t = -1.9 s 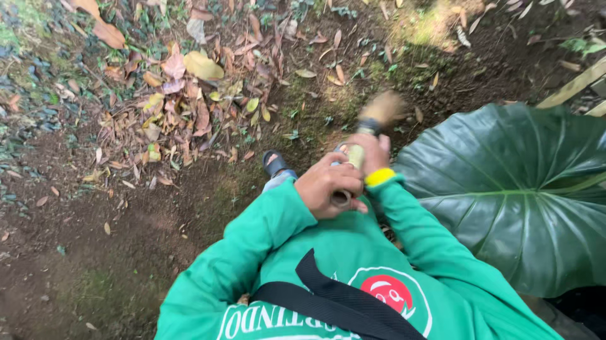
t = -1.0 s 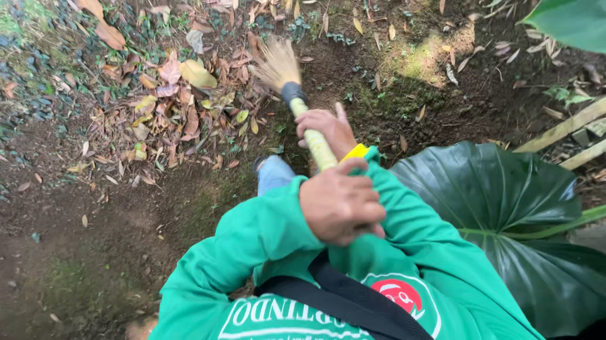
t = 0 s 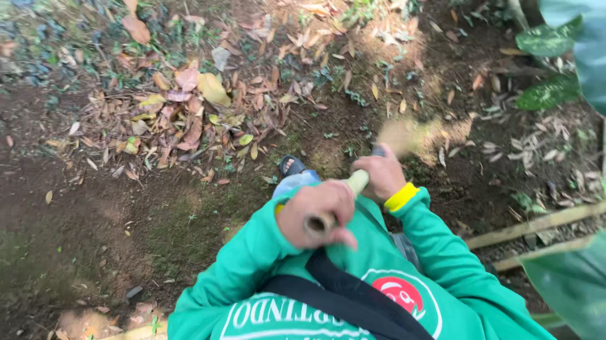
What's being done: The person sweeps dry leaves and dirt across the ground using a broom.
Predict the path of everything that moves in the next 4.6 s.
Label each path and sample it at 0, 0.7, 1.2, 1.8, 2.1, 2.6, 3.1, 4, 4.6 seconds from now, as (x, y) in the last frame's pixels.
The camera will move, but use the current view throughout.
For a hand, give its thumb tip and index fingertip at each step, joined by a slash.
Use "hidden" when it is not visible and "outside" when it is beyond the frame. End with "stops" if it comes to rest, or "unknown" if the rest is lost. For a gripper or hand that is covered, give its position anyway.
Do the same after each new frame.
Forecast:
bamboo-handled stick broom: (361, 177) (407, 92) outside outside outside outside outside (421, 20) (362, 49)
left hand: (348, 250)/(335, 226) (410, 183)/(392, 154) (592, 28)/(571, 6) outside outside outside outside (468, 16)/(446, 31) (446, 117)/(408, 116)
right hand: (356, 190)/(357, 182) (389, 127)/(380, 116) (405, 44)/(407, 34) outside outside (405, 3)/outside outside/(366, 7) (398, 43)/(395, 34) (362, 85)/(358, 70)

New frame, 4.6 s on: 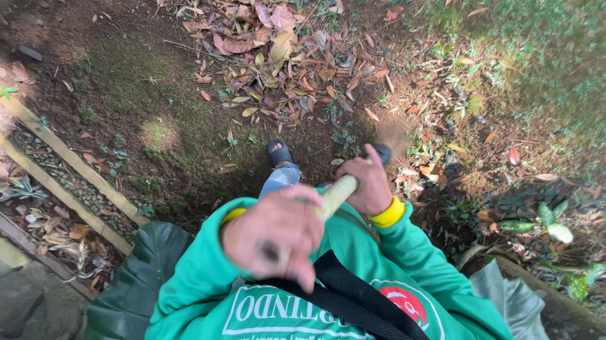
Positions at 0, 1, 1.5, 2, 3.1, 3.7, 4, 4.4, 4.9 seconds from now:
bamboo-handled stick broom: (347, 184) (288, 122) (356, 179) (439, 185) (483, 195) (479, 178) (470, 163) (499, 173) (466, 165)
left hand: (303, 290)/(293, 260) (278, 222)/(260, 188) (320, 199)/(323, 180) (467, 298)/(464, 270) (507, 276)/(507, 262) (528, 318)/(514, 278) (496, 223)/(474, 211) (535, 323)/(513, 276) (482, 308)/(483, 297)
right hand: (332, 191)/(342, 183) (280, 142)/(280, 134) (344, 191)/(349, 184) (383, 191)/(391, 182) (430, 187)/(437, 184) (420, 174)/(427, 167) (422, 156)/(429, 150) (441, 176)/(450, 173) (418, 164)/(426, 162)

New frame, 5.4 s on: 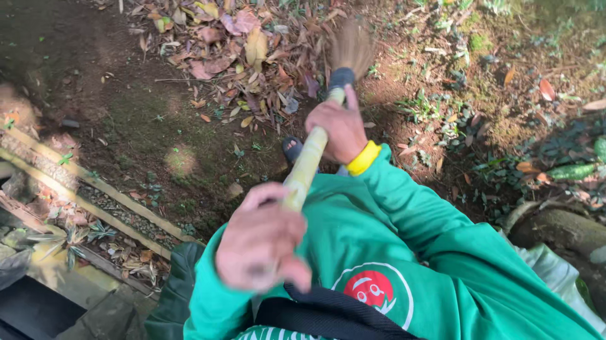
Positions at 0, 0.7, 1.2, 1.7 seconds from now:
bamboo-handled stick broom: (318, 138) (296, 172) (282, 178) (201, 111)
left hand: (311, 285)/(287, 257) (235, 229)/(224, 210) (177, 234)/(181, 205) (187, 199)/(158, 186)
right hand: (314, 138)/(316, 133) (302, 180)/(303, 174) (290, 189)/(291, 179) (222, 114)/(222, 112)

